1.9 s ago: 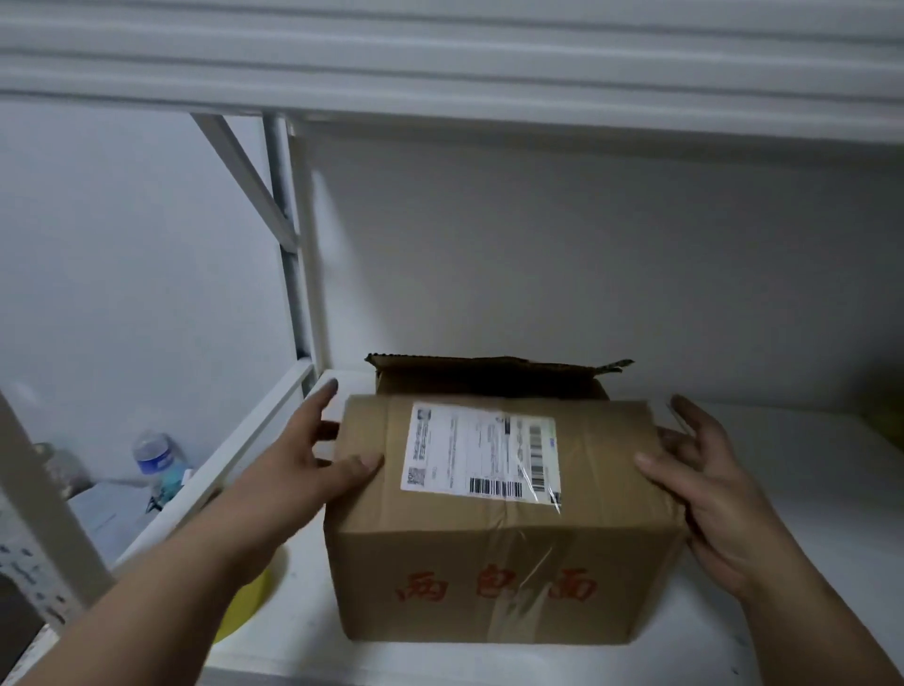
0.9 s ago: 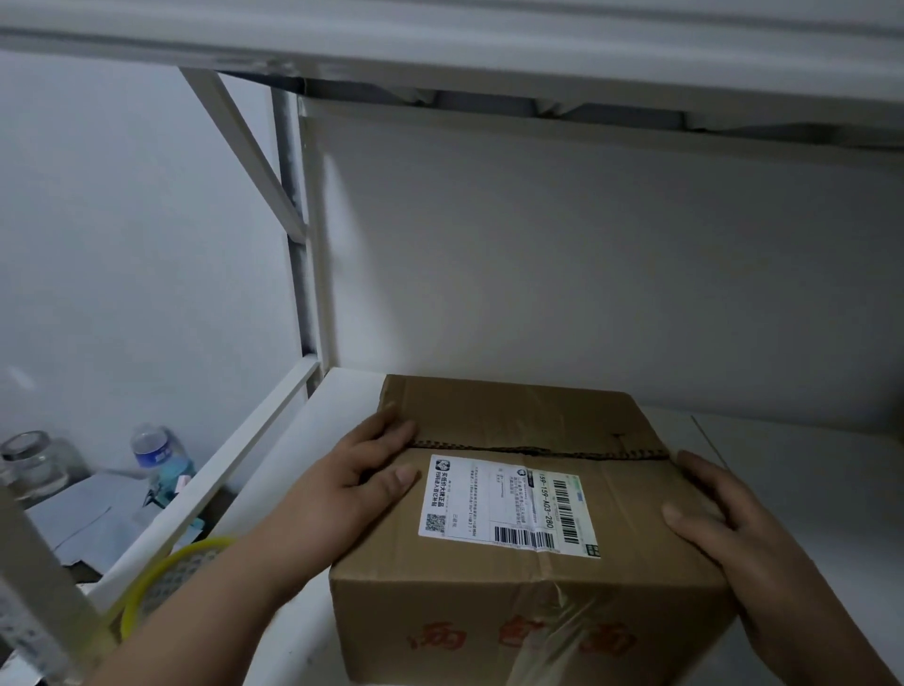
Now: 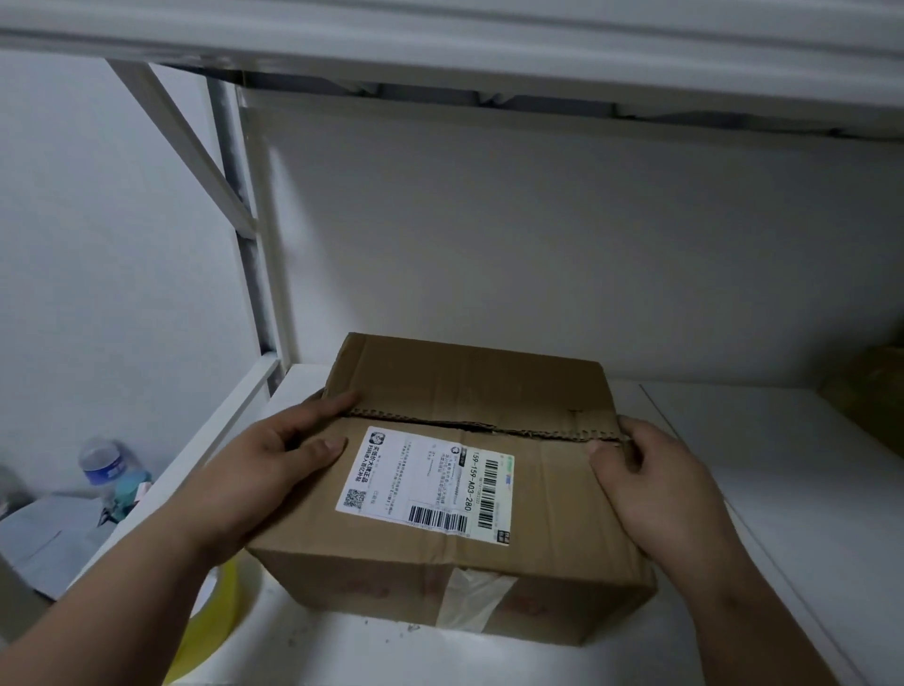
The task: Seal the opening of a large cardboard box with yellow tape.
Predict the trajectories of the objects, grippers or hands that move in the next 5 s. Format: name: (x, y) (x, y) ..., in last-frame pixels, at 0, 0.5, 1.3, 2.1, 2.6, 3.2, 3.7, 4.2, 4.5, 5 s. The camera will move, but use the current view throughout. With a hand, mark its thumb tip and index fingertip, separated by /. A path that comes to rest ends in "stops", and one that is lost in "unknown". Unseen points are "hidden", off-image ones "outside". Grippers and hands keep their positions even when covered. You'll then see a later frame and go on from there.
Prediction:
brown cardboard box: (459, 488) (458, 491) (435, 486) (440, 479) (486, 482) (505, 470) (501, 479) stops
yellow tape roll: (202, 620) (202, 620) (202, 620) (202, 620) (202, 620) (202, 620) outside outside outside hidden
left hand: (340, 428)/(362, 386) (342, 425)/(358, 387) (382, 455)/(327, 435) (329, 408)/(287, 383) (343, 401)/(310, 386) (287, 445)/(276, 412) (117, 630)/(135, 605) outside/(54, 650) outside/(67, 617) outside
right hand: (597, 435)/(591, 422) (580, 454)/(618, 395) (591, 413)/(593, 389) (498, 564)/(479, 476) (376, 580)/(421, 506) (342, 565)/(368, 504) (202, 657)/(168, 580) (171, 664)/(168, 640) outside outside

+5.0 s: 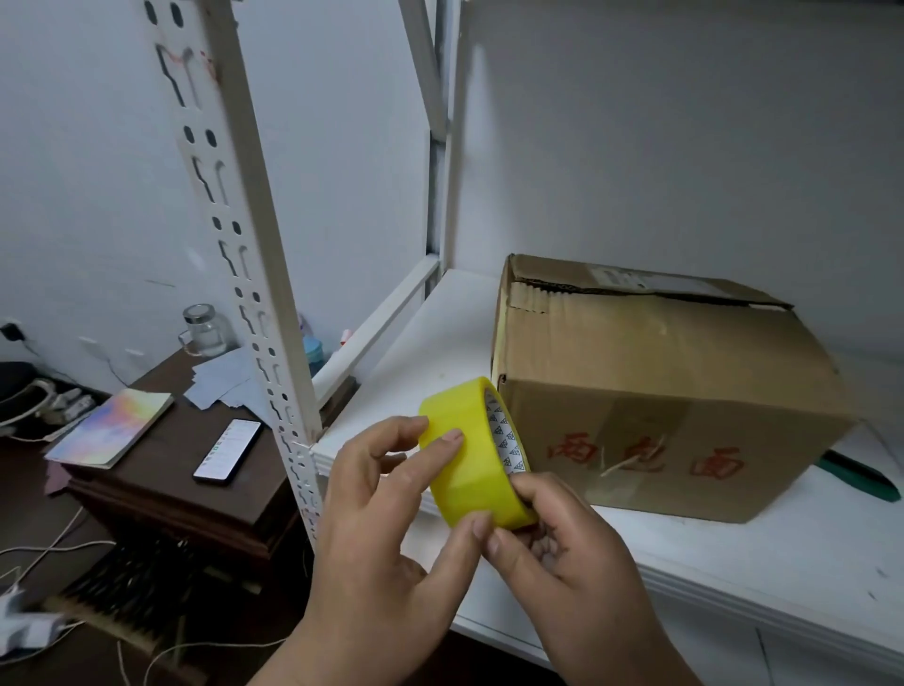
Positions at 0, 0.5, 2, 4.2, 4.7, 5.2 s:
yellow tape roll: (477, 455) (589, 506) (496, 471) hidden hidden (682, 286)
left hand: (477, 509)/(453, 429) (565, 555)/(547, 510) (450, 433)/(481, 361) unknown
right hand: (479, 540)/(473, 498) (588, 604)/(579, 546) (465, 510)/(474, 467) unknown

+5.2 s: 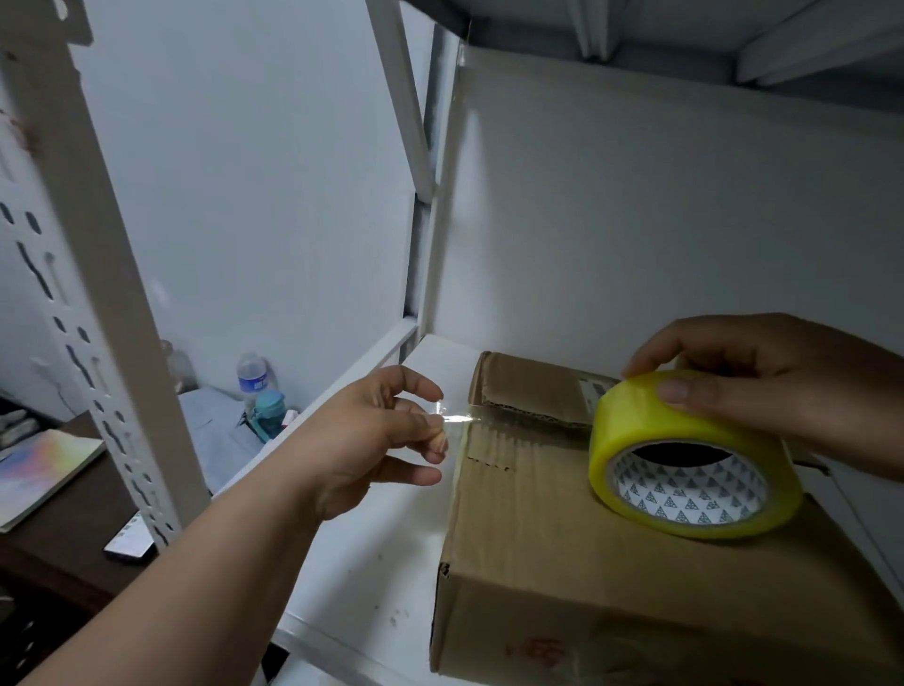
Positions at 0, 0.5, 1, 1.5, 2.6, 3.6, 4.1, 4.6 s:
brown cardboard box: (643, 545) (643, 545) (643, 545) (629, 543) (632, 549) (601, 510) (629, 518) (646, 504)
yellow tape roll: (695, 455) (686, 452) (687, 452) (685, 451) (655, 432) (655, 432) (657, 431) (744, 453)
left hand: (437, 423)/(442, 400) (433, 427)/(434, 406) (442, 457)/(443, 436) (449, 474)/(504, 432) (480, 498)/(538, 443) (453, 424)/(496, 423) (544, 513)/(538, 448) (578, 521)/(583, 469)
right hand: (665, 382)/(607, 359) (643, 373)/(591, 361) (666, 389)/(587, 361) (643, 374)/(597, 358) (720, 384)/(714, 332) (569, 505)/(568, 460) (653, 435)/(658, 415) (739, 454)/(743, 413)

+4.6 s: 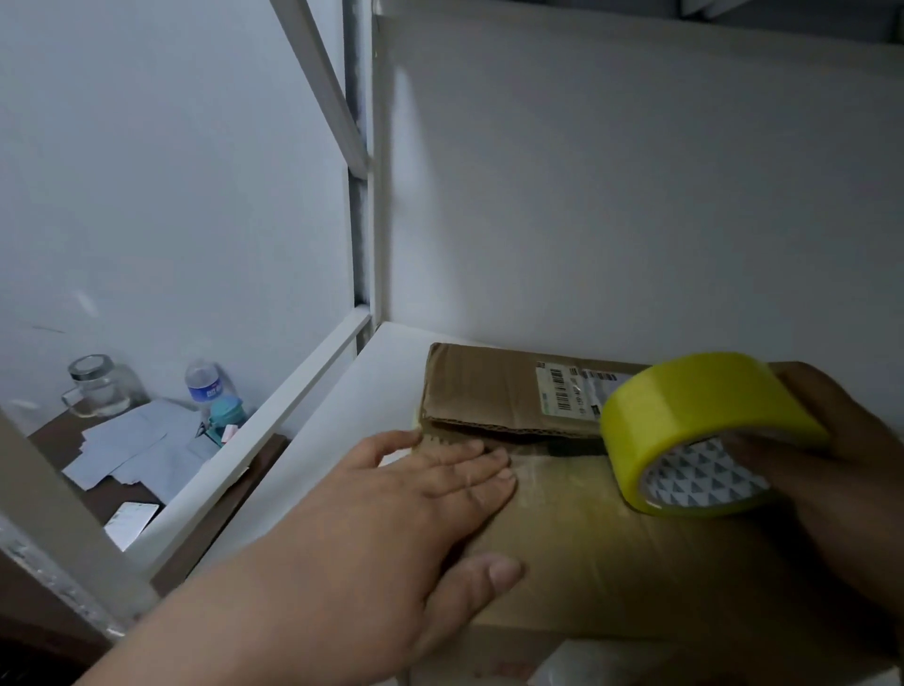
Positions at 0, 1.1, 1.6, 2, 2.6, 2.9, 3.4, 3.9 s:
brown cardboard box: (593, 537) (679, 565) (705, 586) (748, 588) (795, 616) (786, 600) (664, 523) (647, 518)
yellow tape roll: (710, 434) (715, 438) (707, 437) outside (841, 546) (809, 551) (827, 541) (833, 564)
left hand: (527, 545)/(537, 472) (628, 546)/(560, 397) (632, 548)/(555, 392) (645, 551)/(563, 393) (645, 530)/(623, 432) (741, 579)/(624, 418) outside/(821, 449) (894, 669)/(867, 528)
right hand: (705, 435)/(707, 390) (717, 461)/(721, 393) (727, 435)/(740, 425) outside (877, 532)/(801, 468) (837, 542)/(768, 474) (783, 503)/(770, 484) (800, 580)/(762, 545)

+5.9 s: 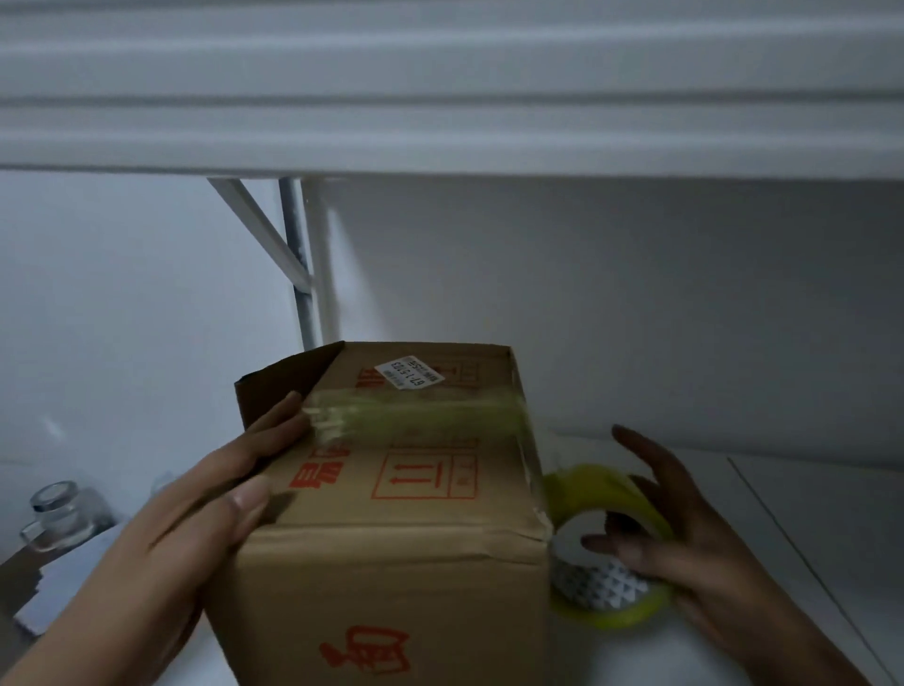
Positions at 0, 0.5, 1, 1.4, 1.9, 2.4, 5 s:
brown cardboard box: hidden (431, 597) (430, 604) (444, 590) (451, 589) (423, 551) (404, 580)
yellow tape roll: (605, 546) (360, 440) (375, 463) (615, 489) (677, 570) (618, 418) (328, 488)
right hand: (590, 583)/(581, 452) (326, 424)/(346, 344) (385, 443)/(399, 446) (631, 483)/(555, 407) (713, 615)/(638, 530) (692, 424)/(653, 391) (326, 455)/(329, 402)

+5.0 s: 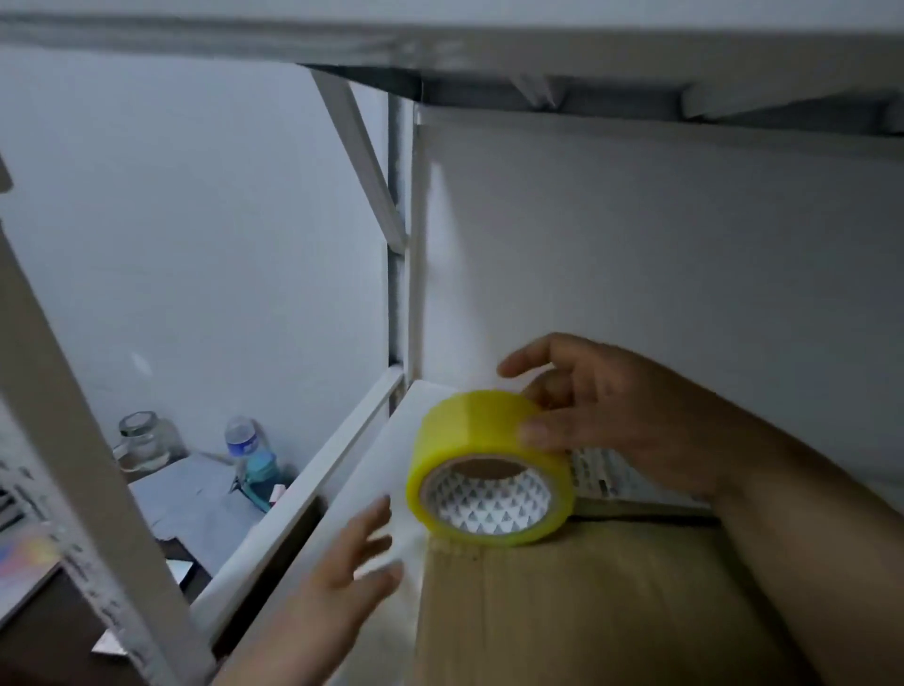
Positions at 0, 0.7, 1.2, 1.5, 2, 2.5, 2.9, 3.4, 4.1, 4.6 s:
brown cardboard box: (607, 587) (625, 640) (628, 679) (635, 668) (639, 649) (663, 647) (687, 665) (687, 657) (678, 630) (665, 608)
yellow tape roll: (490, 468) (495, 472) (495, 471) (658, 457) (778, 479) outside (895, 518) (856, 571) (844, 565) (842, 565)
left hand: (420, 585)/(413, 493) (475, 591)/(496, 466) (484, 590)/(488, 465) (473, 598)/(477, 482) (469, 586)/(475, 474) (469, 579)/(496, 485) (484, 592)/(501, 483) (489, 562)/(506, 478) (754, 632)/(696, 494) (867, 636)/(801, 500)
right hand: (520, 438)/(491, 376) (590, 662)/(537, 482) (512, 500)/(512, 413) (663, 469)/(596, 372) (744, 492)/(678, 415) outside/(861, 396) outside/(845, 407) (891, 552)/(798, 458) (860, 529)/(762, 458) (853, 549)/(768, 457)

